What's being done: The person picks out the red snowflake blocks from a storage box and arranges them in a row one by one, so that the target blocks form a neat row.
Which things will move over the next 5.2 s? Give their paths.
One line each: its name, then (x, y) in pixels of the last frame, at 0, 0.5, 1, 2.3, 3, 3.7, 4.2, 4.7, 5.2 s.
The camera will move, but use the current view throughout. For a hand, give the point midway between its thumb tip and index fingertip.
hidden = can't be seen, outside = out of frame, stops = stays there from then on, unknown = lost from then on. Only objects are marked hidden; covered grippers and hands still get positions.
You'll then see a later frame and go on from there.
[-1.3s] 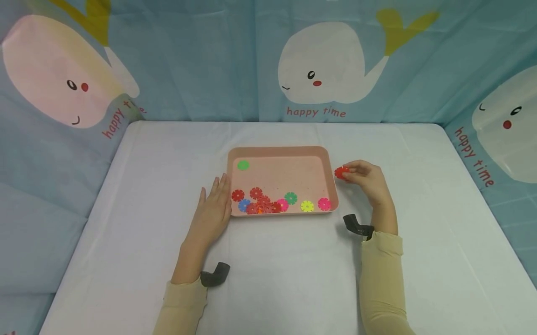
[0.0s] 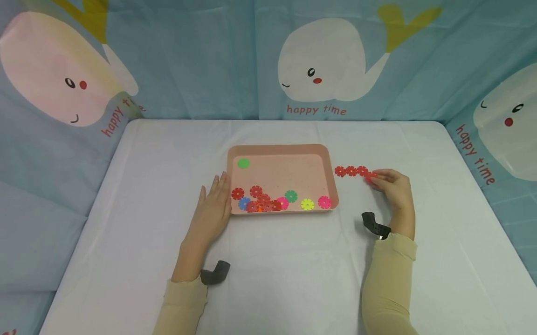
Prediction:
right hand: (370, 176) (376, 175) (379, 174) (379, 172) (367, 165) (315, 168) (286, 183) (273, 198) (271, 207)

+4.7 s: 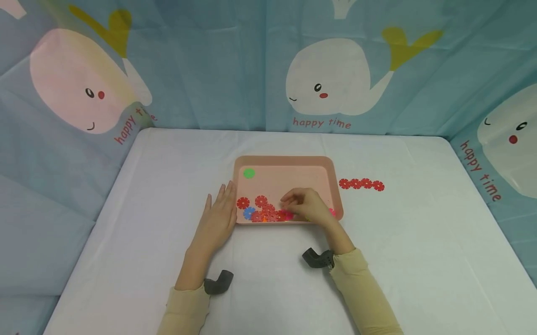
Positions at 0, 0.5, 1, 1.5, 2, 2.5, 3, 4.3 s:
red snowflake block: (281, 216) (278, 215) (275, 216) (276, 213) (281, 207) (284, 205) (293, 200) (331, 185)
right hand: (278, 207) (276, 216) (273, 216) (273, 215) (280, 209) (280, 204) (287, 199) (328, 181)

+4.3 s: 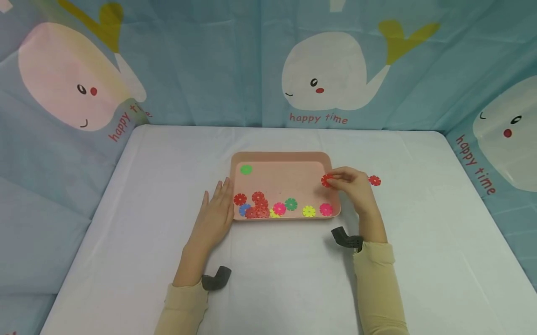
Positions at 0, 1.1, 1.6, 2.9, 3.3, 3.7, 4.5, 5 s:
red snowflake block: (327, 181) (359, 179) (373, 179) (386, 183) (387, 185) (386, 185) stops
right hand: (324, 177) (358, 176) (372, 178) (388, 181) (390, 183) (389, 183) (390, 181) (397, 179)

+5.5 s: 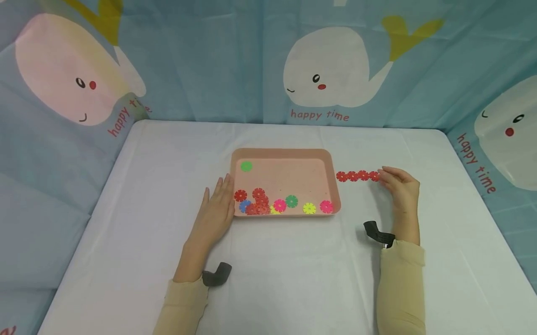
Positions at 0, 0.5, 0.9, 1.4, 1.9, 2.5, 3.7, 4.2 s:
red snowflake block: (264, 209) (264, 209) (264, 209) (264, 209) (264, 209) (263, 207) (284, 193) (304, 187)
right hand: (379, 169) (328, 169) (281, 189) (260, 203) (260, 205) (259, 208) (280, 192) (301, 184)

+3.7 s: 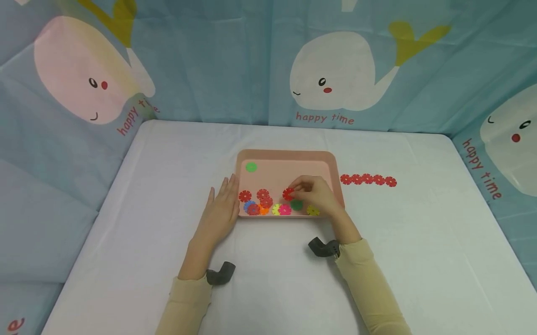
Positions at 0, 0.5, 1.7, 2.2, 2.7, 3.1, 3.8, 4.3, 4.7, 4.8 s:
red snowflake block: (289, 194) (309, 188) (348, 176) (359, 177) (378, 180) (391, 182) (404, 185) stops
right hand: (285, 193) (305, 186) (348, 174) (361, 175) (379, 178) (395, 180) (407, 183) stops

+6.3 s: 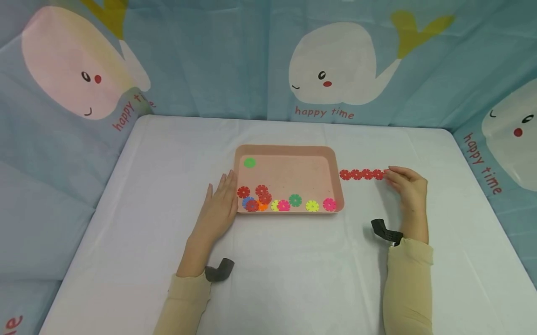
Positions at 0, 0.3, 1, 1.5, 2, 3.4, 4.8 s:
red snowflake block: (265, 197) (265, 197) (265, 197) (265, 197) (265, 197) (264, 202) (289, 173)
right hand: (386, 169) (368, 164) (313, 169) (274, 180) (264, 191) (261, 202) (285, 173)

